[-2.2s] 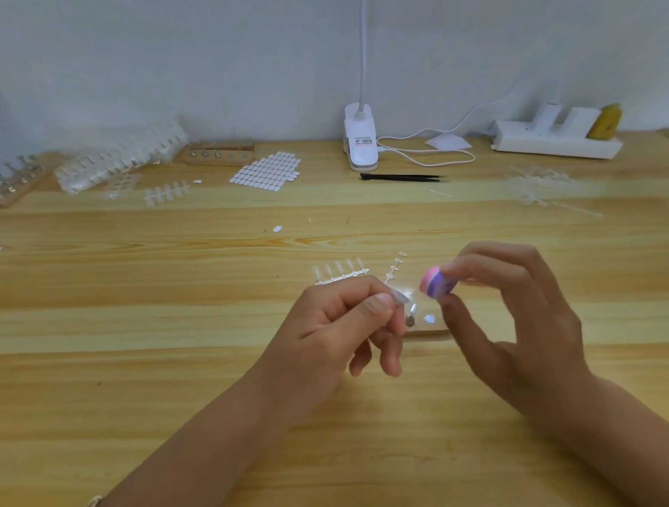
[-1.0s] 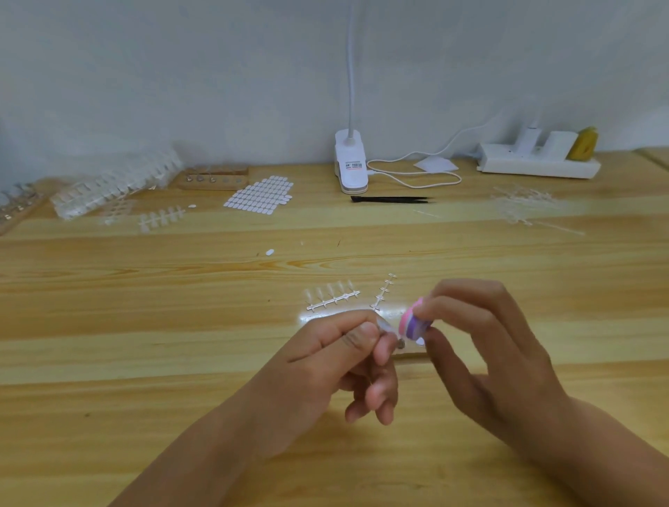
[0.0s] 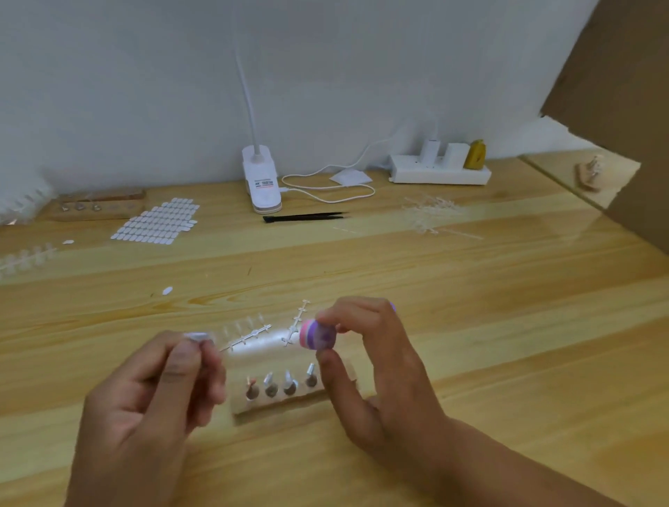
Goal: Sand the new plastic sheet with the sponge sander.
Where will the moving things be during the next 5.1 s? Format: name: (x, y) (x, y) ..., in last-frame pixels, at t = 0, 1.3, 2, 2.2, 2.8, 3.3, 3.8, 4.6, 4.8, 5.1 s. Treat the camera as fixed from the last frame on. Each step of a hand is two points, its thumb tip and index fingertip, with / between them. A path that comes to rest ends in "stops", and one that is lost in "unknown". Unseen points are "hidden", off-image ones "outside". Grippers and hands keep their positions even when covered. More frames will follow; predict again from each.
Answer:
pink and purple sponge sander: (318, 335) (312, 367) (315, 364) (320, 357) (316, 372) (295, 433) (319, 377) (310, 371) (298, 401) (294, 394)
clear plastic nail tip: (198, 337) (283, 372) (286, 373) (285, 382) (285, 387) (288, 399) (292, 395) (291, 384) stops
left hand: (184, 347)/(221, 361) (303, 396)/(305, 392) (291, 381)/(306, 403) (282, 384)/(289, 428) (283, 390)/(277, 439) (295, 409)/(296, 445) (293, 395)/(286, 441) (289, 400)/(307, 410) (299, 408)/(301, 436) (300, 403)/(309, 404)
right hand: (331, 342)/(322, 316) (337, 348)/(315, 335) (337, 351)/(319, 334) (342, 346)/(323, 331) (344, 351)/(318, 336) (330, 383)/(300, 376) (341, 354)/(320, 336) (344, 345)/(309, 334) (340, 361)/(294, 356) (334, 362)/(296, 355)

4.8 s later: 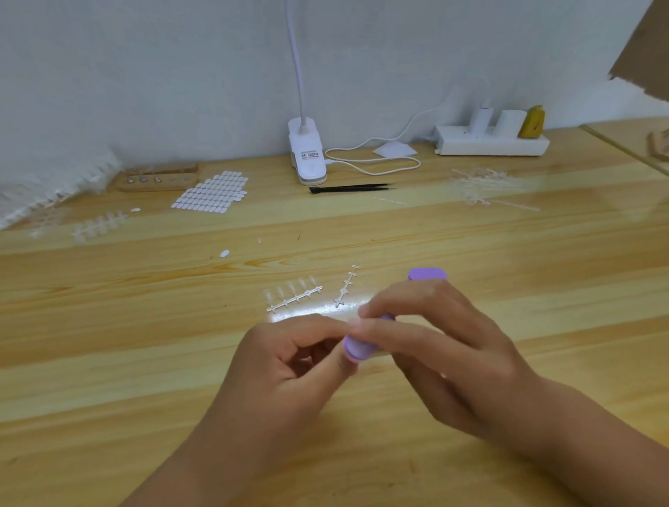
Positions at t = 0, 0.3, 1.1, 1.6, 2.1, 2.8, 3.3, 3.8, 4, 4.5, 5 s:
pink and purple sponge sander: (365, 342) (360, 336) (374, 304) (378, 297) (358, 342) (368, 317) (389, 300) (436, 265) stops
clear plastic nail tip: (356, 327) (355, 328) (352, 330) (349, 318) (342, 314) (348, 318) (354, 323) (344, 309) (368, 332) (390, 318) (390, 318)
wooden board with metal pegs: (381, 341) (381, 341) (381, 341) (381, 341) (381, 341) (381, 341) (381, 341) (381, 341) (381, 341) (345, 342) (350, 337)
left hand: (368, 346)/(368, 373) (367, 343)/(372, 348) (353, 339)/(361, 333) (354, 332)/(363, 324) (357, 334)/(364, 335) (350, 325)/(375, 348) (353, 328)/(370, 368) (341, 320)/(364, 345) (370, 346)/(379, 348) (352, 358)/(330, 282) (333, 354)/(327, 341)
right hand: (400, 312)/(357, 303) (394, 313)/(357, 304) (399, 300)/(371, 281) (400, 296)/(376, 272) (391, 316)/(364, 303) (394, 308)/(368, 296) (409, 292)/(390, 272) (431, 262)/(433, 237) (359, 354)/(353, 310) (381, 345)/(388, 334) (393, 338)/(387, 320)

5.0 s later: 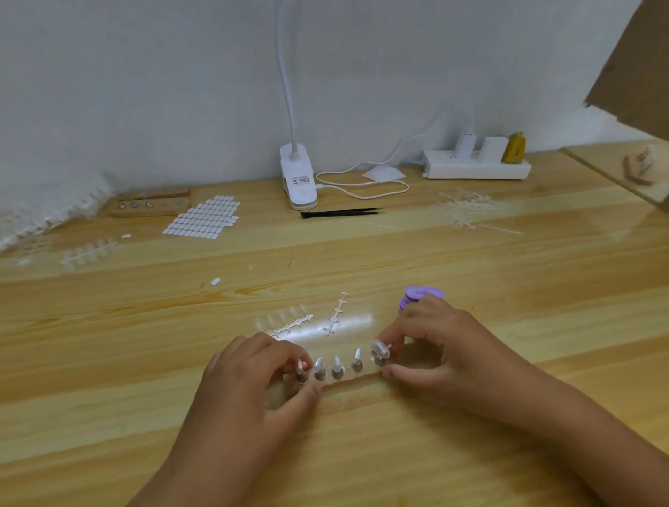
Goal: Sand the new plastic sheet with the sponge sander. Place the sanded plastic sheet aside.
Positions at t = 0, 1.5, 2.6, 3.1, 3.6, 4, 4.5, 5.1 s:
wooden board with metal pegs: (339, 372) (338, 365) (610, 168) hidden hidden hidden hidden hidden
wooden board with metal pegs: hidden hidden hidden hidden hidden outside outside (66, 328)
left hand: (322, 391)/(316, 375) (324, 384)/(317, 365) (390, 227)/(385, 248) unknown
right hand: (382, 369)/(376, 350) (376, 361)/(378, 350) (595, 175)/(623, 182) unknown

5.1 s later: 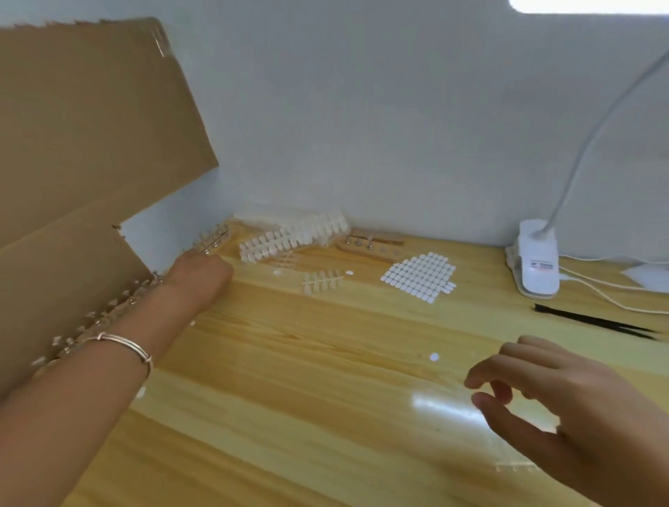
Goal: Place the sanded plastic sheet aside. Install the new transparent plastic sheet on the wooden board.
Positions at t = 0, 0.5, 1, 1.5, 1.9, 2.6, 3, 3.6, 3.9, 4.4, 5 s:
wooden board with metal pegs: (306, 351) (519, 454) (549, 500) outside outside outside outside outside outside outside outside
clear plastic nail tip: (552, 450) (552, 450) (557, 454) (562, 459) (566, 463) outside outside outside outside stops
left hand: (209, 273)/(217, 278) (513, 479)/(500, 462) outside (491, 474)/(538, 468) (475, 467)/(536, 465) (571, 505)/(570, 481) outside outside outside outside outside
right hand: (473, 399)/(468, 403) outside (592, 446)/(575, 437) (564, 462)/(565, 457) (569, 468)/(574, 471) outside outside outside outside outside outside

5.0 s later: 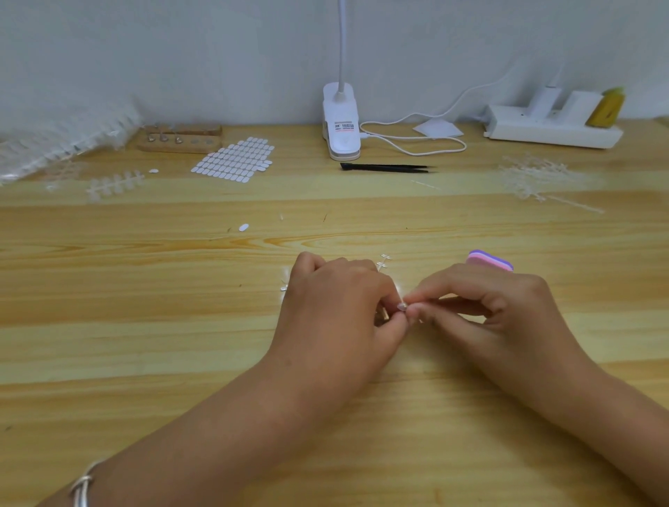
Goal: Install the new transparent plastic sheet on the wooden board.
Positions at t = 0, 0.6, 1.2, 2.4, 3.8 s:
wooden board with metal pegs: (384, 317) (383, 317) (384, 315) (357, 331) (361, 324)
clear plastic nail tip: hidden hidden hidden (337, 271) (379, 310)
left hand: (423, 299)/(407, 310) (416, 301)/(402, 312) (412, 298)/(402, 309) (269, 304)/(314, 291) (397, 320)/(388, 323)
right hand: (414, 309)/(407, 306) (417, 309)/(409, 304) (406, 315)/(406, 314) (342, 276)/(344, 272) (380, 309)/(377, 312)

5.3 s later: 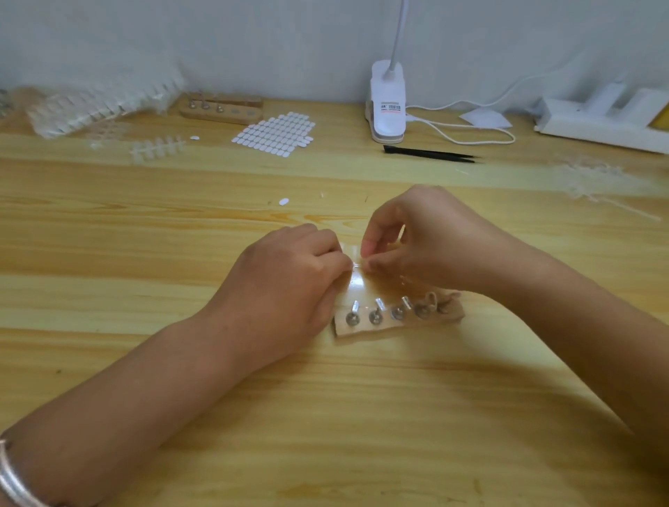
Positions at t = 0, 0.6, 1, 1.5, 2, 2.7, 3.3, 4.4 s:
clear plastic nail tip: (363, 254) (409, 289) (406, 300) (398, 301) (408, 305) (408, 305) (408, 305) hidden
clear plastic nail tip: hidden hidden hidden hidden hidden hidden (362, 254) (375, 301)
left hand: (338, 270)/(337, 282) (396, 294)/(392, 276) (418, 311)/(410, 309) (418, 310)/(406, 308) (409, 316)/(391, 286) (289, 299)/(345, 270) (291, 303)/(345, 268) (396, 316)/(384, 313)
right hand: (365, 264)/(364, 260) (427, 295)/(406, 289) (416, 309)/(405, 299) (400, 308)/(402, 302) (402, 244)/(396, 245) (358, 261)/(354, 248) (360, 239)/(362, 250) (386, 286)/(393, 292)

